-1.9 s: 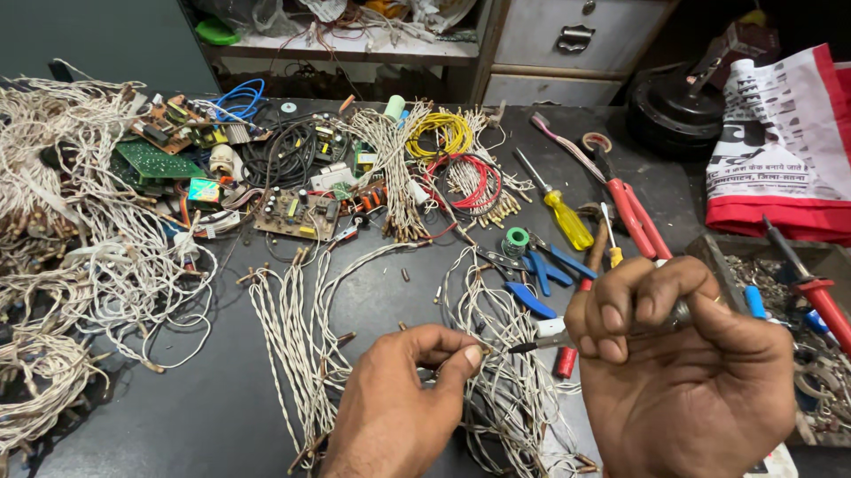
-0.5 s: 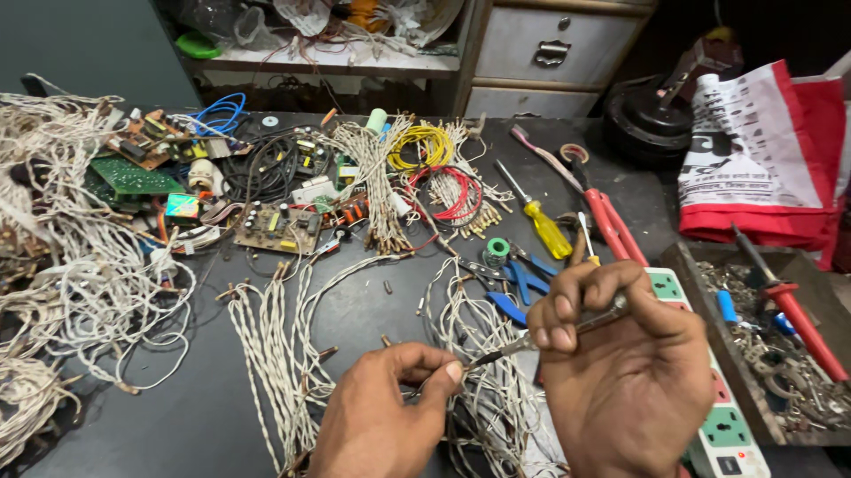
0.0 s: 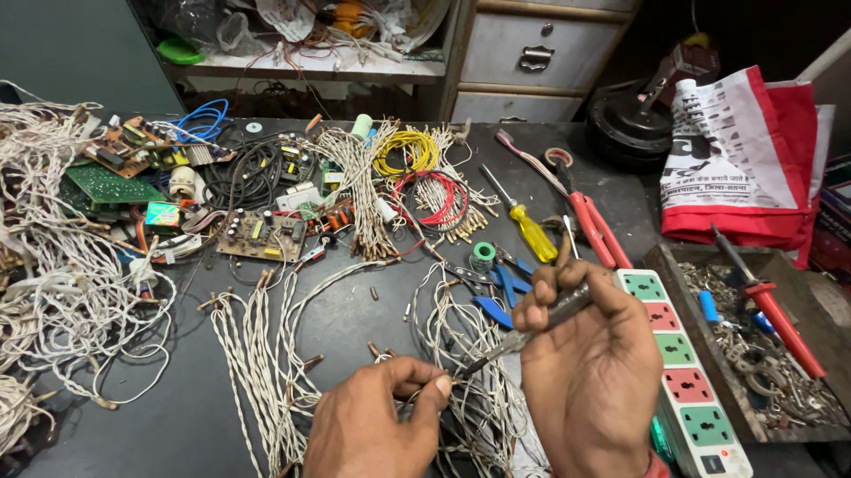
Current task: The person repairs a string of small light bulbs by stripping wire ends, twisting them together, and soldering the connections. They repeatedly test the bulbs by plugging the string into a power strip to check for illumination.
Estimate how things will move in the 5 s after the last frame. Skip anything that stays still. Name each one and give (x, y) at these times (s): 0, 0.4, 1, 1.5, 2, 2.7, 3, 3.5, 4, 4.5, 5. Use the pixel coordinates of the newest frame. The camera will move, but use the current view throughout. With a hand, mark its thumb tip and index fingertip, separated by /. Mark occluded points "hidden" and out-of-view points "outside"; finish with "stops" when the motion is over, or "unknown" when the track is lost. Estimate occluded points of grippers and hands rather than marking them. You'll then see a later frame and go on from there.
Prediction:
clear-handled tester screwdriver: (525, 335) (518, 331) (518, 334) (519, 332) (521, 333) (521, 333) (520, 334) (547, 337) (524, 343) (502, 349) (482, 355)
white twisted-wire light string: (449, 382) (443, 386) (446, 389) (452, 394) (453, 393) (457, 396) (460, 399) (404, 369) (360, 387) (362, 392) (415, 333)
left hand: (440, 390)/(430, 387) (438, 392)/(433, 390) (445, 397)/(437, 391) (451, 402)/(441, 396) (446, 396)/(437, 389) (451, 402)/(445, 394) (462, 406)/(461, 396) (374, 311)/(383, 306) (324, 295)/(342, 287) (256, 261)/(154, 244) (401, 325)/(398, 308)
right hand: (606, 280)/(574, 285) (588, 275)/(563, 277) (576, 271)/(551, 276) (572, 266)/(546, 275) (583, 264)/(559, 270) (573, 265)/(548, 273) (570, 273)/(540, 276) (566, 266)/(547, 286) (423, 439)/(384, 404) (402, 396)/(395, 382) (440, 342)/(425, 331)

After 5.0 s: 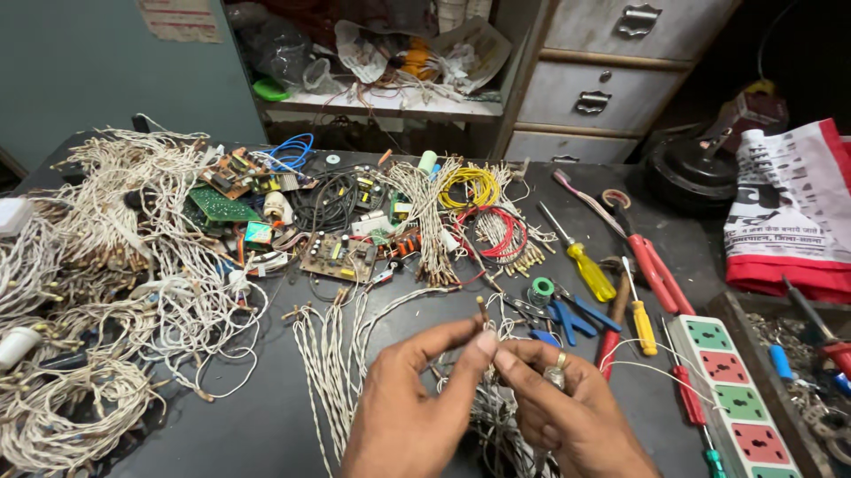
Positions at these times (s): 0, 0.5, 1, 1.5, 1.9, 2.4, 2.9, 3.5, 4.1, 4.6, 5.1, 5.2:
clear-handled tester screwdriver: (552, 385) (570, 379) (572, 383) (583, 379) (583, 379) (574, 385) (608, 367) (586, 379) hidden hidden hidden hidden
white twisted-wire light string: (489, 358) (491, 365) (506, 378) (513, 372) (515, 372) (514, 377) (522, 371) (521, 371) (469, 375) (447, 372) (421, 373) (415, 376)
left hand: (482, 349)/(473, 333) (483, 348)/(482, 336) (502, 376)/(498, 364) (501, 367)/(495, 356) (502, 375)/(501, 352) (508, 390)/(494, 377) (513, 378)/(505, 365) (509, 366)/(501, 355) (462, 321)/(460, 317) (437, 313)/(439, 312) (356, 305)/(323, 276) (336, 311)/(305, 275)
right hand: (513, 369)/(495, 358) (522, 356)/(510, 342) (527, 350)/(512, 342) (540, 342)/(523, 337) (542, 345)/(522, 338) (532, 355)/(517, 348) (577, 329)/(558, 325) (543, 348)/(529, 342) (496, 374)/(503, 340) (468, 384)/(473, 338) (469, 378)/(463, 350) (460, 388)/(450, 358)

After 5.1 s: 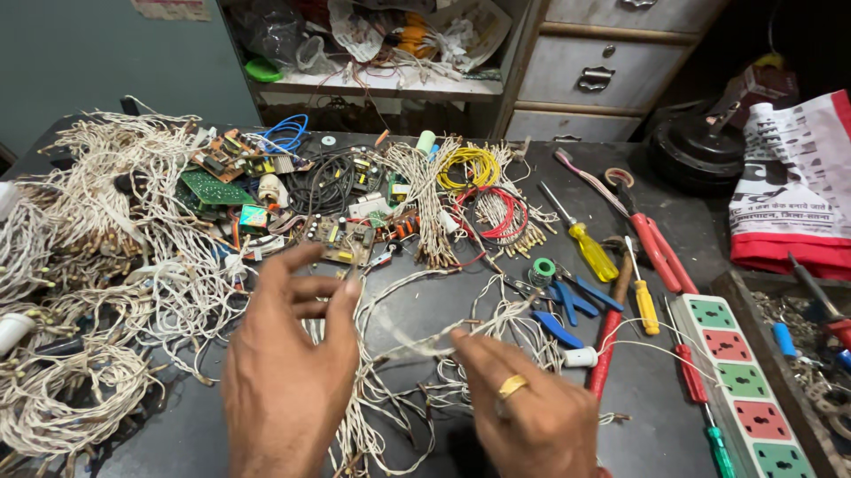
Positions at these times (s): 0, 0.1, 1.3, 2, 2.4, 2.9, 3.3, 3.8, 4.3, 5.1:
clear-handled tester screwdriver: hidden hidden (575, 366) (569, 362) (567, 361) (565, 363) (572, 361) (565, 361) (605, 354) (596, 355)
white twisted-wire light string: (419, 356) (413, 359) (480, 356) (490, 356) (491, 355) (491, 359) (501, 354) (498, 355) (492, 385) (499, 397)
left hand: (350, 287)/(315, 256) (328, 292)/(295, 256) (453, 351)/(461, 323) (476, 352)/(471, 341) (480, 353)/(473, 348) (468, 368)/(459, 365) (486, 350)/(483, 343) (483, 353)/(476, 344) (487, 381)/(484, 369) (493, 406)/(490, 395)
right hand: (468, 360)/(462, 331) (459, 370)/(448, 340) (519, 339)/(505, 321) (520, 336)/(508, 332) (519, 335)/(510, 332) (517, 339)/(506, 335) (524, 335)/(512, 331) (522, 333)/(507, 332) (695, 310)/(638, 300) (682, 310)/(629, 298)

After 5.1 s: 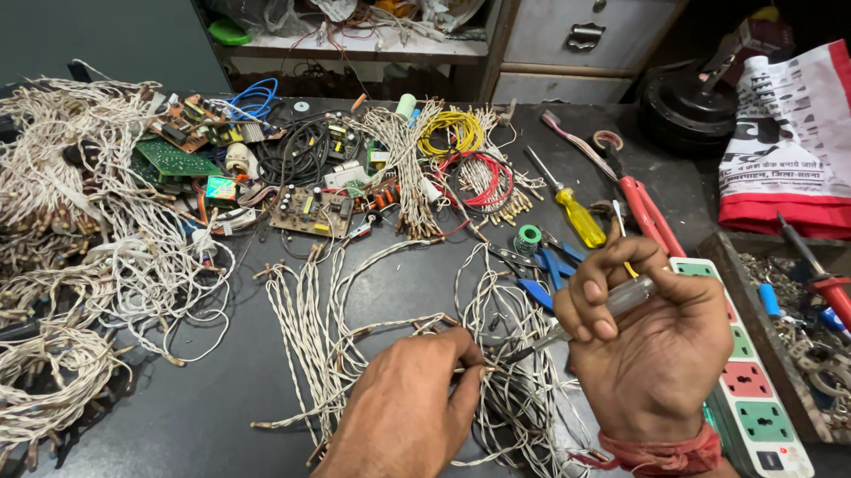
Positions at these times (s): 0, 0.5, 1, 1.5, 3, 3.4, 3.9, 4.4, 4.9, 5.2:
clear-handled tester screwdriver: (582, 319) (569, 319) (561, 313) (558, 316) (554, 325) (557, 325) (557, 320) stops
right hand: (674, 268)/(617, 258) (653, 262)/(602, 257) (633, 255)/(586, 253) (632, 256)/(589, 251) (620, 277)/(573, 269) (641, 271)/(593, 259) (632, 270)/(583, 257) (625, 265)/(579, 253) stops

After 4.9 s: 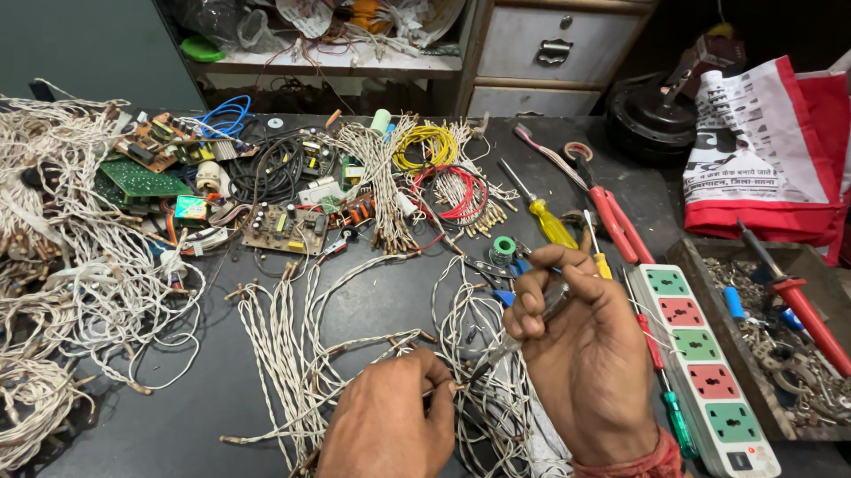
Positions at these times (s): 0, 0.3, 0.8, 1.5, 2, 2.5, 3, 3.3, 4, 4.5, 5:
clear-handled tester screwdriver: (521, 329) (523, 332) (545, 320) (703, 325) (738, 317) (736, 316) (750, 340) (719, 364) (764, 337) (764, 338) (822, 311)
white cylindrical connector with power leads: hidden hidden hidden (540, 336) (554, 334) (559, 334) (557, 334) (557, 334) (572, 341) (579, 345) (573, 339)
left hand: (445, 391)/(440, 381) (449, 399)/(448, 387) (443, 385)/(438, 377) (433, 383)/(422, 375) (433, 385)/(422, 374) (433, 380)/(425, 375) (436, 383)/(423, 373) (431, 385)/(422, 376) (431, 388)/(421, 377) (434, 381)/(426, 375) (444, 379)/(432, 368)
right hand: (581, 271)/(543, 261) (585, 273)/(548, 262) (620, 253)/(575, 249) (647, 330)/(662, 328) (687, 314)/(694, 308) (688, 312)/(695, 306) (682, 350)/(699, 344) (656, 400)/(653, 370) (710, 343)/(723, 340) (711, 344)/(732, 340) (728, 295)/(744, 274)

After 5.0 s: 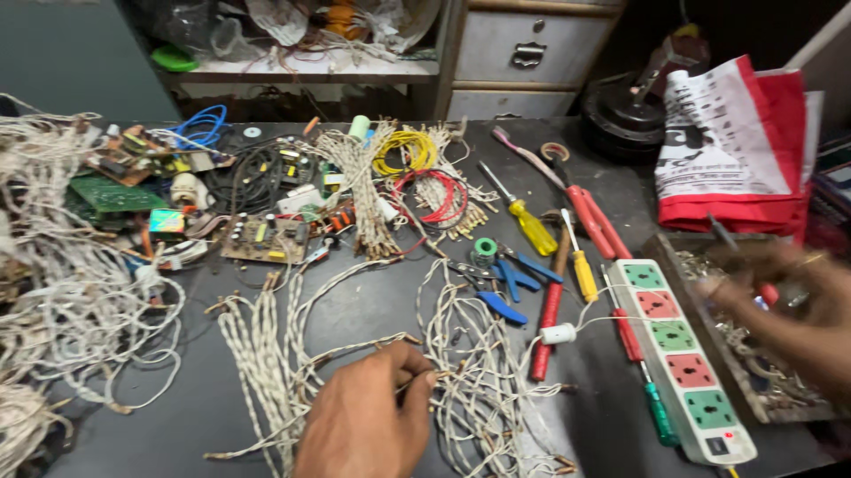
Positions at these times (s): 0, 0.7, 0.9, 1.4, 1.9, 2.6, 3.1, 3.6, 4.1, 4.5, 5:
clear-handled tester screwdriver: (790, 295) (526, 328) (522, 325) (515, 327) (506, 320) (509, 320) (505, 320) (510, 318) (507, 319) (506, 318) (585, 281)
white twisted-wire light string: (437, 373) (441, 379) (444, 379) (443, 380) (447, 386) (447, 383) (449, 386) (449, 384) (450, 384) (448, 384) (422, 371)
left hand: (433, 380)/(421, 369) (430, 381)/(427, 372) (433, 382)/(430, 373) (437, 386)/(430, 378) (443, 392)/(435, 383) (442, 389)/(437, 379) (438, 396)/(439, 381) (441, 388)/(439, 377) (441, 391)/(440, 379) (440, 390)/(439, 378) (411, 371)/(407, 364)
right hand: (702, 284)/(717, 263) (601, 263)/(567, 251) (590, 261)/(561, 247) (576, 259)/(544, 245) (561, 254)/(520, 248) (564, 251)/(523, 247) (561, 252)/(519, 249) (564, 247)/(524, 246) (562, 251)/(520, 249) (560, 249)/(517, 249) (661, 224)/(623, 216)

